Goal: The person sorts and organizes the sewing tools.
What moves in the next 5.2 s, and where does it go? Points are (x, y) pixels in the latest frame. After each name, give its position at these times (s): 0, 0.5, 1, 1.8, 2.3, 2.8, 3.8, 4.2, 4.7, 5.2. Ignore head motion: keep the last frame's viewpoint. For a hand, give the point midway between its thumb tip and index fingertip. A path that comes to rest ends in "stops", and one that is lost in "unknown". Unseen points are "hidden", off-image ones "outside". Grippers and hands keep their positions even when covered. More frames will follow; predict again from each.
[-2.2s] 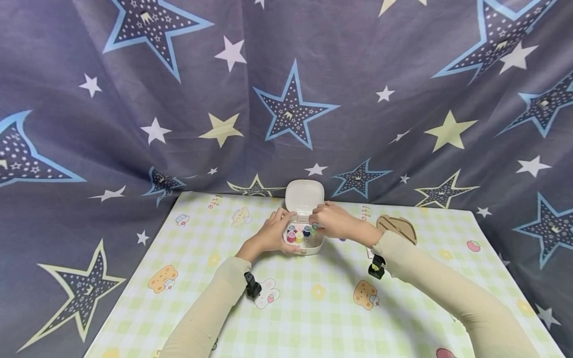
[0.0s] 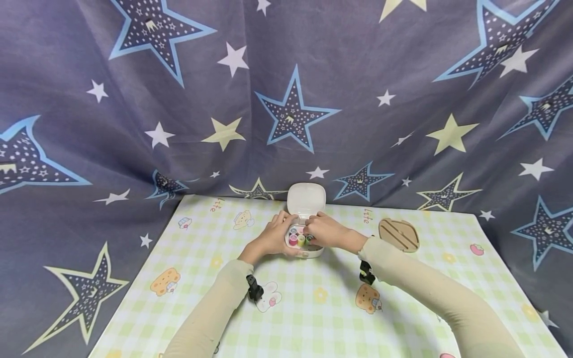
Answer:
right hand: (303, 241) (302, 241) (301, 241) (321, 218) (335, 227) (337, 235) (336, 236) (336, 236) (337, 236) (337, 229)

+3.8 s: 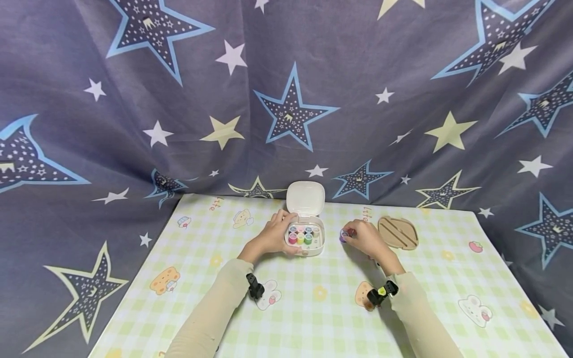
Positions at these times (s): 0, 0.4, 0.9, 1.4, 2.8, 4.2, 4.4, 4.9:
purple thread spool: (344, 236) (344, 236) (344, 236) (344, 232) (321, 228) (317, 234) stops
right hand: (335, 234) (335, 234) (336, 234) (336, 227) (314, 228) (312, 236) stops

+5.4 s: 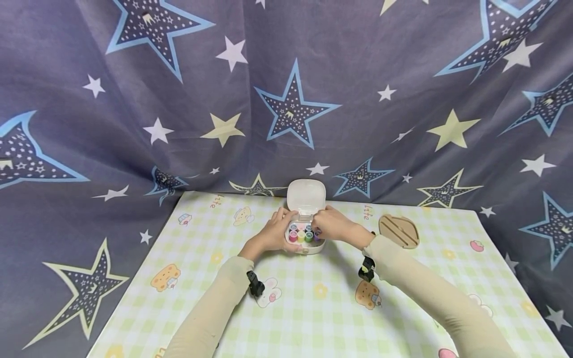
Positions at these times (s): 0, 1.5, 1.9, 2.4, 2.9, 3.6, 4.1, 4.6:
right hand: (312, 235) (311, 237) (311, 237) (312, 235) (316, 218) (362, 200) (384, 210) (388, 225)

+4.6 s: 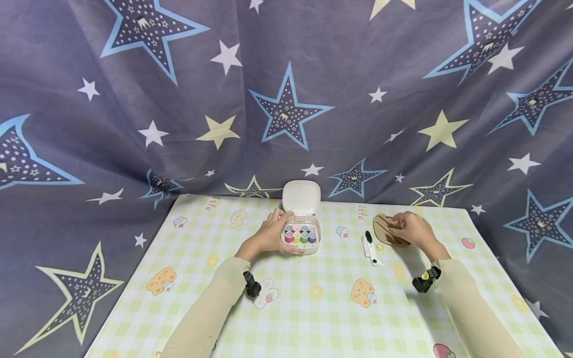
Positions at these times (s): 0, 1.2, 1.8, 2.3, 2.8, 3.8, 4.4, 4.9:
wooden insert tray: (391, 231) (391, 230) (390, 230) (390, 230) (390, 228) (378, 214) (350, 202) (323, 206)
right hand: (382, 224) (383, 231) (383, 231) (383, 230) (384, 229) (374, 215) (347, 203) (322, 207)

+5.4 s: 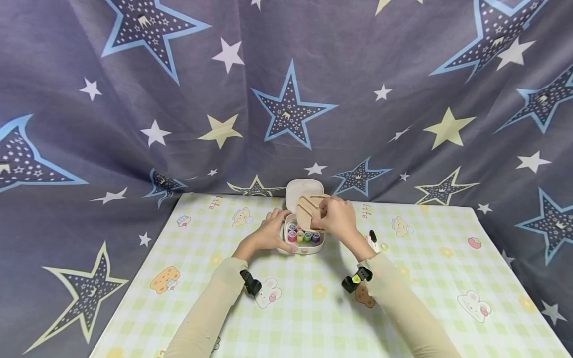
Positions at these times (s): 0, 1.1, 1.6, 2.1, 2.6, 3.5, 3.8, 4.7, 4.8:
wooden insert tray: (312, 213) (303, 228) stops
right hand: (312, 214) (302, 230) (301, 231) stops

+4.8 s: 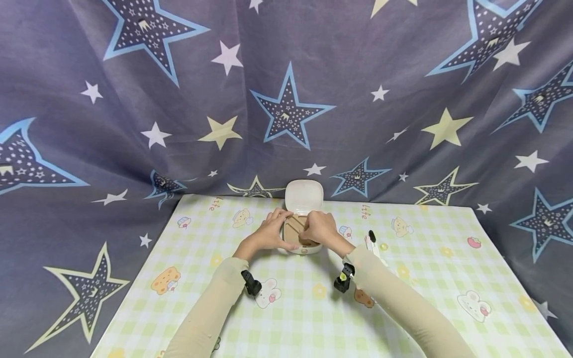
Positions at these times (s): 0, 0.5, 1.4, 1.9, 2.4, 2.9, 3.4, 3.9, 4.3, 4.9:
right hand: (299, 235) (298, 235) (331, 209) (350, 216) (361, 232) (364, 242) (365, 247) (366, 248) (369, 251) (369, 252)

